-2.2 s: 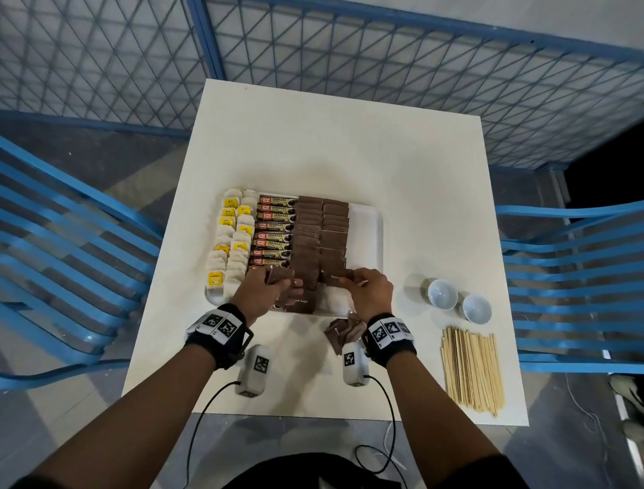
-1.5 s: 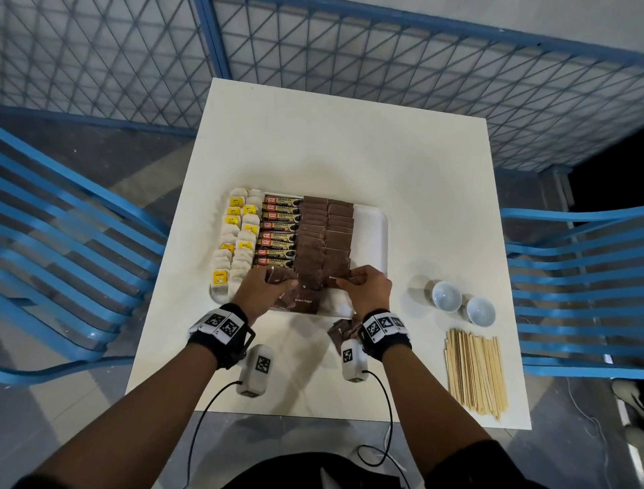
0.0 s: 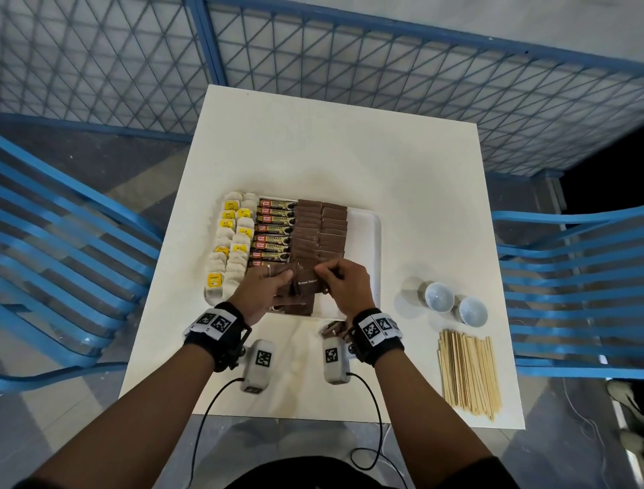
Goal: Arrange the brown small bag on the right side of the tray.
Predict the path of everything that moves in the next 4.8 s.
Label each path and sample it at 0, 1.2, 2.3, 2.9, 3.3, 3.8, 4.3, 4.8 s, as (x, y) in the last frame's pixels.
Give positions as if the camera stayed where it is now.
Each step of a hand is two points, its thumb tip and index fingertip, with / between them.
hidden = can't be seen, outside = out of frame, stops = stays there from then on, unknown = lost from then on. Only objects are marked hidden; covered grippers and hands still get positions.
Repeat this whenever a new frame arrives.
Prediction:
brown sachet: (309, 279) (330, 287) hidden hidden hidden (328, 291) hidden hidden
brown sachet: hidden hidden (294, 270) (306, 278) (306, 281) (324, 275) (329, 295) (328, 295)
left hand: (292, 275)/(302, 273) (282, 284)/(291, 282) (299, 289)/(301, 282) (290, 278)/(294, 279) (300, 290)/(296, 290) (275, 291)/(289, 280) (280, 289)/(286, 284) (280, 290)/(288, 287)
right hand: (319, 269)/(318, 272) (332, 287)/(342, 288) (297, 274)/(303, 265) (299, 281)/(305, 280) (311, 267)/(309, 268) (332, 276)/(336, 274) (333, 294)/(343, 291) (331, 294)/(344, 288)

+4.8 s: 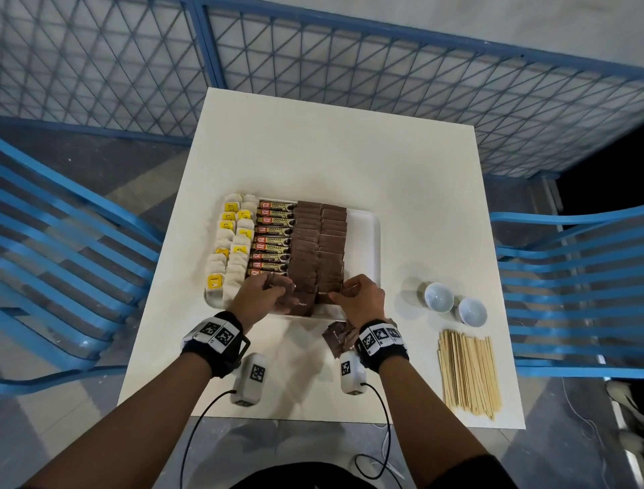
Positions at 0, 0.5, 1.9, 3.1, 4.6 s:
small stack of brown sachets: (279, 283) (297, 288) (319, 280) (329, 303) hidden
bunch of brown sachets: (339, 336) (339, 336) (339, 336) (339, 336) (385, 339)
left hand: (280, 291)/(289, 287) (293, 292)/(293, 282) (310, 287)/(307, 282) (326, 312)/(326, 312) (351, 335)/(353, 324)
right hand: (331, 294)/(344, 289) (330, 276)/(340, 275) (324, 280)/(331, 281) (371, 298)/(370, 296) (392, 323)/(403, 312)

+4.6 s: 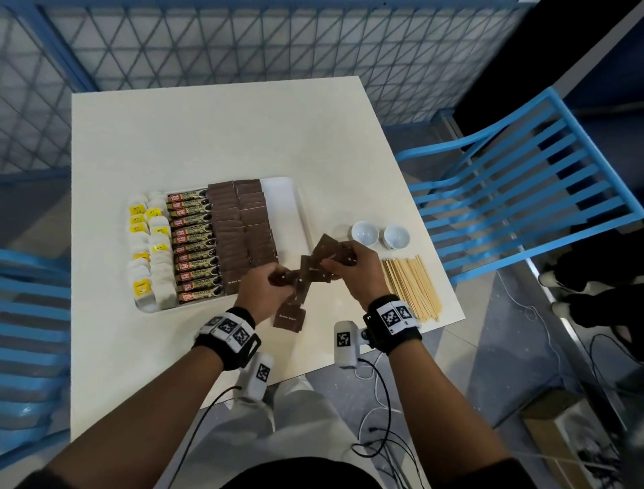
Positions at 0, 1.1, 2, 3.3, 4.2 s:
bunch of brown sachets: (310, 272) (225, 249) (217, 252) (198, 276) (196, 280)
brown sachet: hidden hidden hidden (262, 255) (265, 272)
left hand: (292, 289)/(291, 279) (232, 243)/(237, 242) (240, 255)/(239, 239) (220, 268)/(219, 262) (214, 271)/(213, 264)
right hand: (323, 264)/(332, 252) (228, 254)/(243, 229) (231, 245)/(240, 244) (272, 254)/(273, 250) (266, 273)/(272, 267)

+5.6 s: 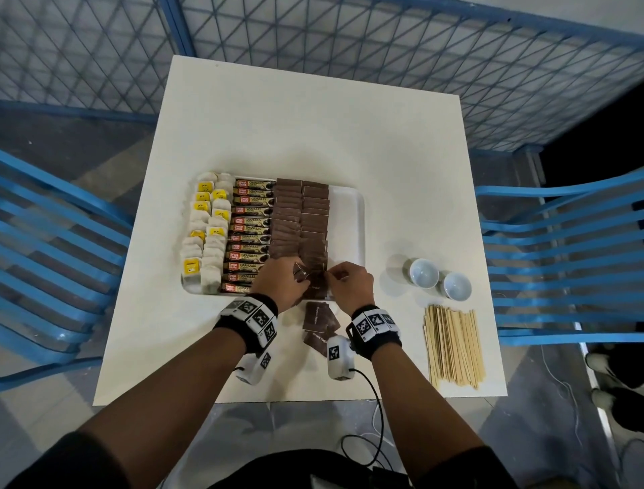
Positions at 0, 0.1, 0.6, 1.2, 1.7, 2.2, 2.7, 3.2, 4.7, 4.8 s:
bunch of brown sachets: (299, 272) (299, 272) (298, 269) (283, 272) (267, 280) (266, 281) (265, 279) (267, 279) (262, 287) (262, 287)
brown sachet: (317, 282) (318, 281) (340, 258) (314, 248) (312, 285) (310, 287) (312, 277) (312, 282) (310, 286) (309, 287)
left hand: (308, 279)/(306, 272) (307, 277)/(306, 277) (312, 267)/(309, 254) (302, 255)/(299, 255) (283, 265)/(280, 266) (281, 266)/(279, 267) (279, 266)/(279, 266) (282, 261)/(278, 271) (272, 281)/(277, 280) (272, 281)/(277, 279)
right hand: (329, 274)/(328, 275) (331, 273)/(331, 274) (357, 253)/(358, 252) (314, 252)/(320, 248) (315, 290)/(312, 276) (316, 291)/(315, 280) (317, 281)/(322, 261) (315, 286)/(328, 265) (320, 288)/(320, 284) (319, 287)/(320, 283)

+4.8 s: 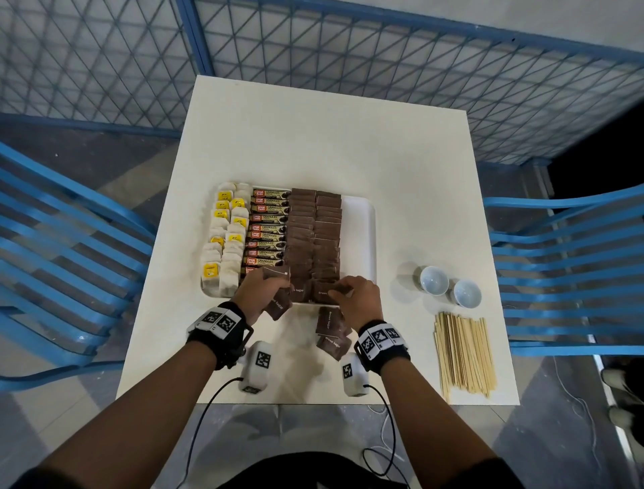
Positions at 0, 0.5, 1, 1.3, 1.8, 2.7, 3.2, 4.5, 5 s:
bunch of brown sachets: (278, 290) (279, 286) (282, 279) (279, 276) (281, 276) (272, 280) (278, 279) (270, 276) (257, 278)
brown sachet: hidden hidden hidden hidden (308, 281) (324, 293) (322, 294) hidden hidden
brown sachet: hidden hidden hidden hidden hidden hidden hidden (296, 270) (296, 289)
left hand: (288, 285)/(292, 283) (286, 280)/(291, 276) (284, 267)/(288, 263) (279, 268)/(288, 262) (299, 268)/(301, 268) (274, 268)/(282, 267) (277, 271)/(288, 268) (286, 275)/(281, 271) (256, 269)/(264, 266)
right hand: (332, 292)/(333, 289) (330, 283)/(343, 275) (285, 291)/(299, 285) (290, 290)/(295, 276) (304, 281)/(311, 277) (330, 292)/(332, 289) (333, 285)/(344, 277) (300, 271)/(307, 268) (303, 284)/(308, 283)

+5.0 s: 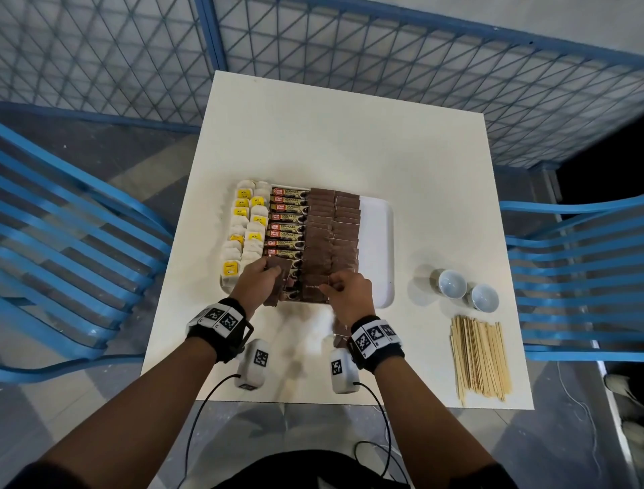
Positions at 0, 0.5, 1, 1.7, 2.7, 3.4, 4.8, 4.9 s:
bunch of brown sachets: (278, 277) (279, 276) (287, 277) (297, 279) (299, 273) (283, 265) (290, 266) (296, 266)
left hand: (277, 268)/(284, 266) (276, 267)/(282, 266) (288, 270)/(289, 268) (310, 276)/(308, 272) (314, 256)/(311, 253) (283, 274)/(284, 256) (297, 256)/(301, 249) (303, 255)/(305, 249)
right hand: (323, 284)/(327, 283) (319, 294)/(331, 282) (328, 291)/(336, 279) (310, 262)/(313, 259) (317, 265)/(316, 260) (326, 263)/(326, 259) (321, 251)/(325, 250) (308, 253)/(314, 253)

